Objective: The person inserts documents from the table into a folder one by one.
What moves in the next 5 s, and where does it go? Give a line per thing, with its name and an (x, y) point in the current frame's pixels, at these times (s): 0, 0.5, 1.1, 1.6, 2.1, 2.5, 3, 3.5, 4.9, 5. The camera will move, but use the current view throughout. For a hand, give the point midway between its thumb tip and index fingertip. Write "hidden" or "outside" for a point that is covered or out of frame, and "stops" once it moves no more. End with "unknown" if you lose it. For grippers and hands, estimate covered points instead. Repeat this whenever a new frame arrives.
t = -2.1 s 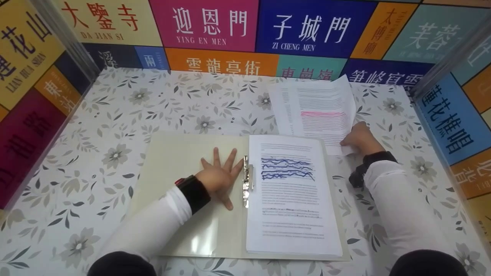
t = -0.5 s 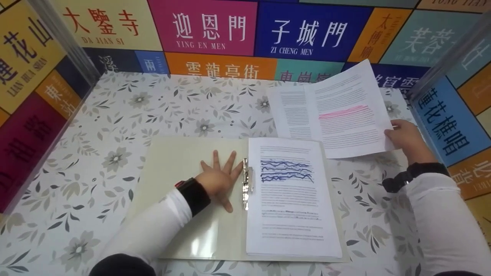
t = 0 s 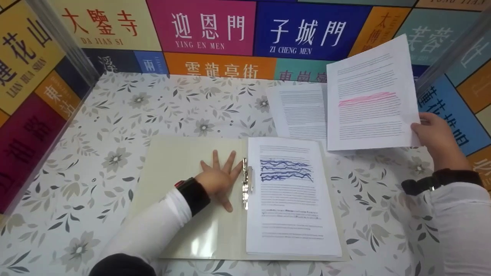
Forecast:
printed sheet with pink highlighting: (364, 100) (387, 86) (361, 117) (315, 162) (295, 187) (299, 187) (293, 188) (292, 190) stops

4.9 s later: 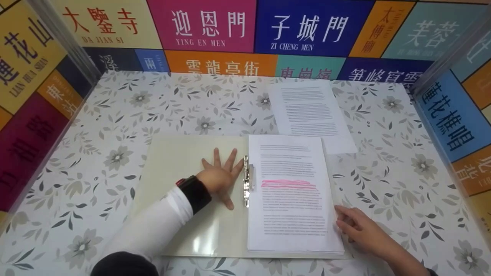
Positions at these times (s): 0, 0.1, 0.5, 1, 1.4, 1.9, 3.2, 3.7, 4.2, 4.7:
right hand: (340, 211) (339, 211) (354, 178) (358, 130) (353, 121) (348, 129) (347, 128) (347, 127) (346, 129) (361, 123)

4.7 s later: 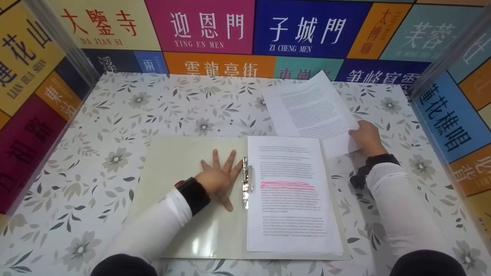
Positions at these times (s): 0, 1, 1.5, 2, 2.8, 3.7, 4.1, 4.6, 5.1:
plain printed white sheet: (317, 113) (356, 103) hidden hidden (322, 142) (301, 182) (300, 188) (295, 190) (294, 189)
right hand: (359, 124) (406, 109) unknown

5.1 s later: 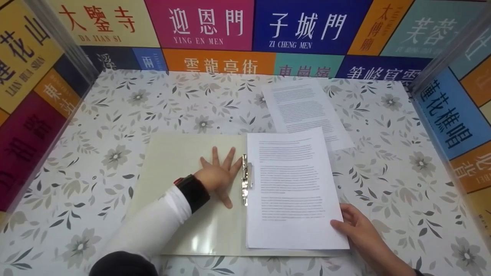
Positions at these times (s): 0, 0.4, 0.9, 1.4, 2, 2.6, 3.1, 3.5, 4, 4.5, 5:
right hand: (334, 210) (336, 209) (338, 210) (356, 179) (370, 122) (358, 109) (343, 121) (337, 126) (336, 127) (338, 123) (340, 121)

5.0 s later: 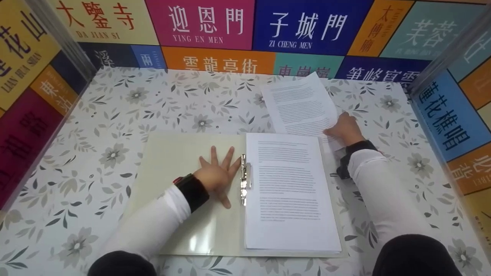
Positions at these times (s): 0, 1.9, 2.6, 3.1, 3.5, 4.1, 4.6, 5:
plain printed white sheet: (304, 110) (355, 107) (306, 169) (299, 181) (294, 186) (291, 187) stops
right hand: (339, 121) (402, 129) (350, 185) (341, 197) (337, 203) stops

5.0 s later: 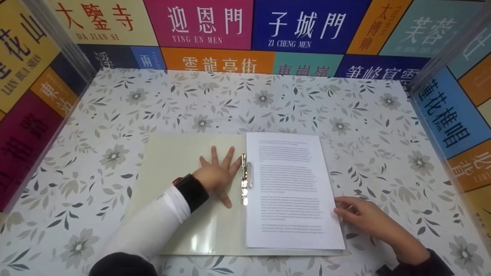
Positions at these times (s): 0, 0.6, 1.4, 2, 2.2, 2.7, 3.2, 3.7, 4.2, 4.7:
right hand: (337, 203) (336, 173) (269, 176) unknown

